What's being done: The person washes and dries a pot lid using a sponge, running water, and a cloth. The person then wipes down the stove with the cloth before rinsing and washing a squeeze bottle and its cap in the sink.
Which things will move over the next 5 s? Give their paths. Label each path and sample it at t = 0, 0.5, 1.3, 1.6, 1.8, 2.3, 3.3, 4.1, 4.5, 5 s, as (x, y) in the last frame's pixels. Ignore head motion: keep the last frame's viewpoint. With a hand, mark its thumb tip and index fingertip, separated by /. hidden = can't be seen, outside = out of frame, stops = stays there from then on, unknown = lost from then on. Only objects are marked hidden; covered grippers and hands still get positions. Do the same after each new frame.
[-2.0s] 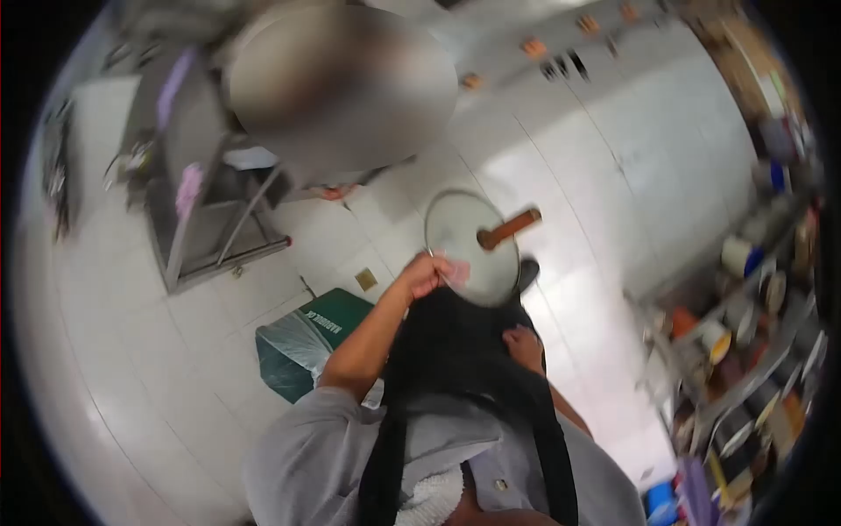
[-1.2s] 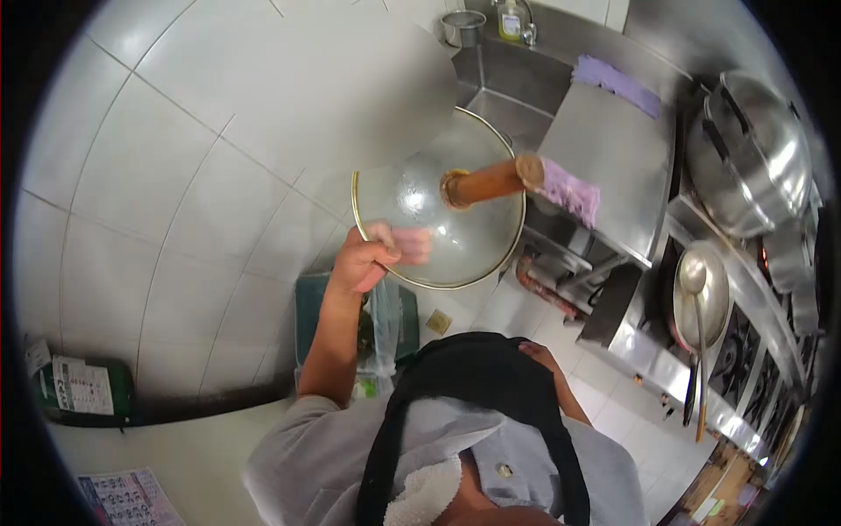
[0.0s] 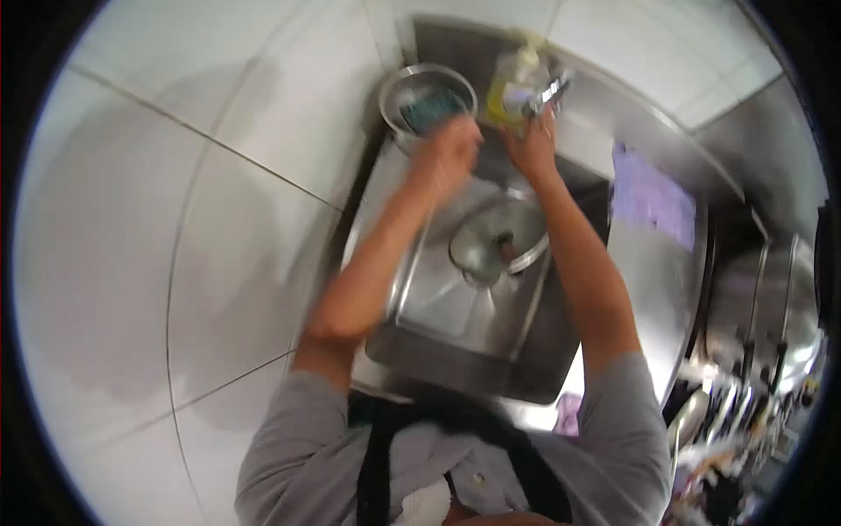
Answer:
glass pot lid with wooden handle: (498, 242) (521, 225) (486, 235) (481, 231) (472, 228) (508, 226) (524, 237) stops
blue-green sponge: (428, 112) (445, 102) (451, 236) (459, 227) (515, 220) (444, 241) hidden (474, 239) (488, 226) (506, 210)
chrome faucet: (548, 95) (542, 112) stops
left hand: (477, 148)/(478, 137) (432, 100)/(422, 76) (468, 236)/(456, 224) (476, 229)/(469, 219) (507, 232)/(503, 217) (442, 235)/(441, 230) (524, 274)/(531, 263) (477, 254)/(480, 242) (527, 280)/(526, 269) (503, 226)/(508, 218)
right hand: (502, 129)/(533, 98) (539, 239)/(575, 238) (510, 234)/(521, 225) (515, 226)/(525, 221) (522, 228)/(534, 222) (490, 263)/(484, 236) (516, 228)/(518, 230) stops

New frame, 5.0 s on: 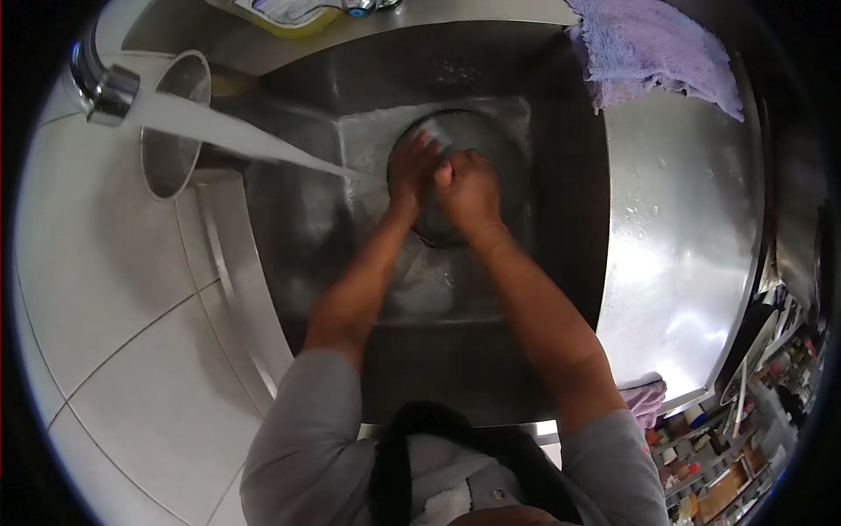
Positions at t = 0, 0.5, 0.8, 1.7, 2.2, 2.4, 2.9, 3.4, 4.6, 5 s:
glass pot lid with wooden handle: (457, 175) (457, 179) (457, 176) (422, 205) (406, 216) (380, 227) (422, 230) (419, 221) (433, 210) (428, 202)
blue-green sponge: (432, 135) hidden hidden (453, 164) (373, 206) (349, 172) (395, 186) (454, 157) (383, 186) (453, 157)
left hand: (438, 161)/(442, 144) (507, 226)/(505, 207) (504, 218)/(503, 200) (420, 175)/(431, 158) (355, 201)/(348, 192) (358, 220)/(348, 192) (403, 216)/(397, 194) (449, 192)/(444, 170) (390, 204)/(386, 186) (488, 186)/(486, 162)
right hand: (444, 170)/(450, 166) (447, 169)/(452, 167) (442, 169)/(448, 167) (417, 214)/(424, 207) (459, 240)/(454, 210) (469, 226)/(473, 198) (483, 227)/(474, 222) (488, 217)/(475, 219) (395, 208)/(403, 201) (401, 209)/(409, 207)

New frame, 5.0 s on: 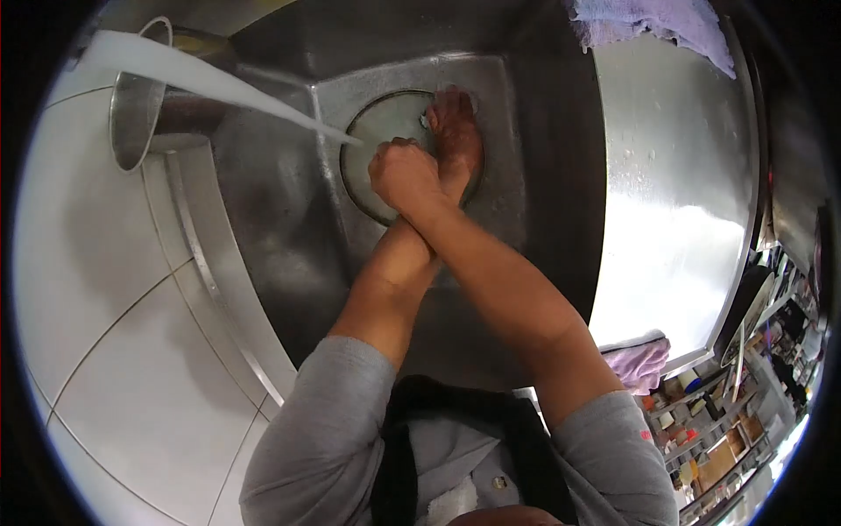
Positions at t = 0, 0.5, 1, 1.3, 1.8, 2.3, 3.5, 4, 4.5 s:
glass pot lid with wooden handle: (409, 156) (409, 162) (404, 174) (381, 162) (359, 158) (396, 152) (387, 161) (377, 165) (387, 161)
blue-green sponge: (434, 116) (360, 157) (103, 91) (150, 87) stops
chrome faucet: hidden hidden hidden hidden hidden hidden hidden (109, 34) outside
left hand: (472, 140)/(469, 116) (360, 172)/(353, 153) (68, 143)/(61, 120) (229, 138)/(223, 111) (348, 159)/(344, 147) (311, 158)/(307, 152) (341, 118)/(347, 118) (341, 106)/(353, 103) (392, 133)/(398, 144)
right hand: (381, 165)/(389, 163) (379, 166)/(387, 162) (416, 205)/(414, 193) (426, 233)/(420, 186) (413, 201)/(418, 166) (471, 212)/(461, 169) (432, 140)/(436, 131) unknown

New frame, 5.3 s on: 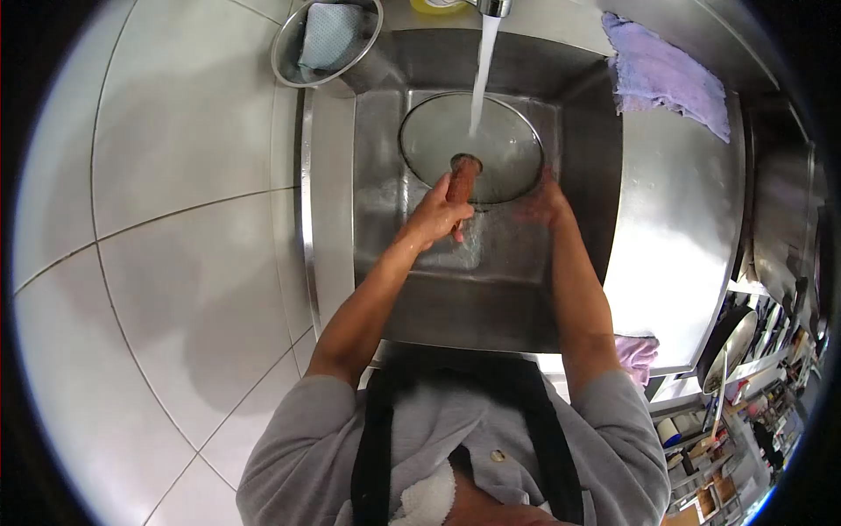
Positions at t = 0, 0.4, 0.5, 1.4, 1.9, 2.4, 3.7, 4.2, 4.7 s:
glass pot lid with wooden handle: (470, 151) (469, 181) (477, 177) (470, 178) (500, 227) (523, 270) (690, 412) (680, 345) (678, 337)
pink cloth: (636, 356) (636, 356) (636, 356) (636, 356) (636, 356) (636, 356) (556, 294) (692, 241) (624, 306)
left hand: (471, 211)/(459, 184) (420, 197)/(429, 173) (396, 169)/(420, 162) (406, 135)/(401, 116) (503, 173)/(508, 125) (474, 222)/(465, 204) (606, 325)/(625, 308) (698, 294)/(711, 291) (647, 370)/(673, 357)
right hand: (547, 163)/(526, 182) (540, 194)/(527, 176) (552, 200)/(547, 173) (531, 197)/(522, 188) (524, 233)/(527, 230) (553, 283)/(561, 238) (689, 400)/(716, 384) (724, 327)/(717, 329) (722, 329)/(714, 329)

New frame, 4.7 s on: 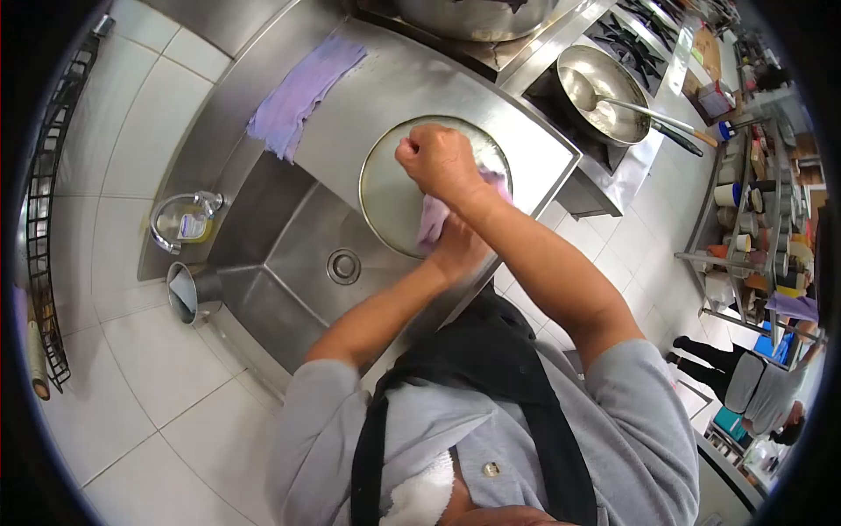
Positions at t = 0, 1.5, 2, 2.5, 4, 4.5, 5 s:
glass pot lid with wooden handle: (434, 187) (506, 161) (486, 174) (486, 174) (479, 177) (555, 126) (628, 178)
pink cloth: (453, 213) (374, 199) (336, 303) (329, 303) (324, 304) (329, 316) (325, 340)
left hand: (495, 223)/(493, 187) (394, 202)/(395, 186) (316, 265)/(324, 271) (331, 297)/(337, 281) (318, 311)/(323, 302) (313, 314)/(325, 311) (303, 323)/(324, 324)
right hand: (406, 143)/(416, 148) (524, 107)/(541, 99) (377, 242)/(376, 186) (315, 316)/(313, 304) (466, 157)/(506, 135) (585, 119)/(578, 117) (663, 193)/(655, 178)

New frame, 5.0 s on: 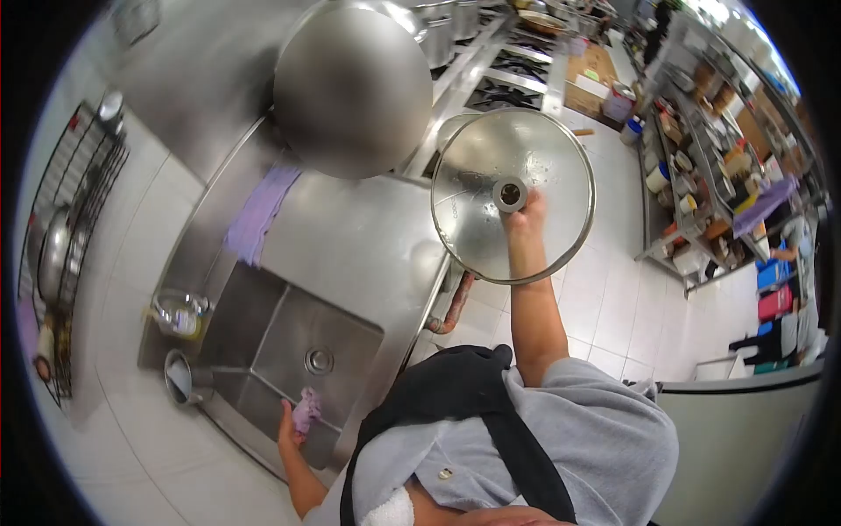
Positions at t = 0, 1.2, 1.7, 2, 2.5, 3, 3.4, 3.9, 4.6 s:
glass pot lid with wooden handle: (513, 196) (691, 266) (719, 240) (730, 228) (703, 174) (584, 95) (550, 96) stops
pink cloth: (306, 410) (722, 216) (758, 244) (764, 202) (677, 149) (613, 131) (556, 72) (559, 96) (539, 93)
left hand: (285, 399)/(305, 401) (710, 236)/(721, 229) (741, 248)/(749, 248) (752, 212)/(758, 208) (670, 140)/(673, 141) (601, 131)/(599, 129) (560, 80)/(549, 74) (574, 105)/(569, 99) (543, 106)/(537, 98)
right hand: (535, 187)/(523, 180) (711, 262)/(710, 261) (735, 237)/(732, 229) (746, 222)/(743, 216) (719, 162)/(715, 163) (588, 75)/(588, 72) (553, 79)/(549, 75) stops

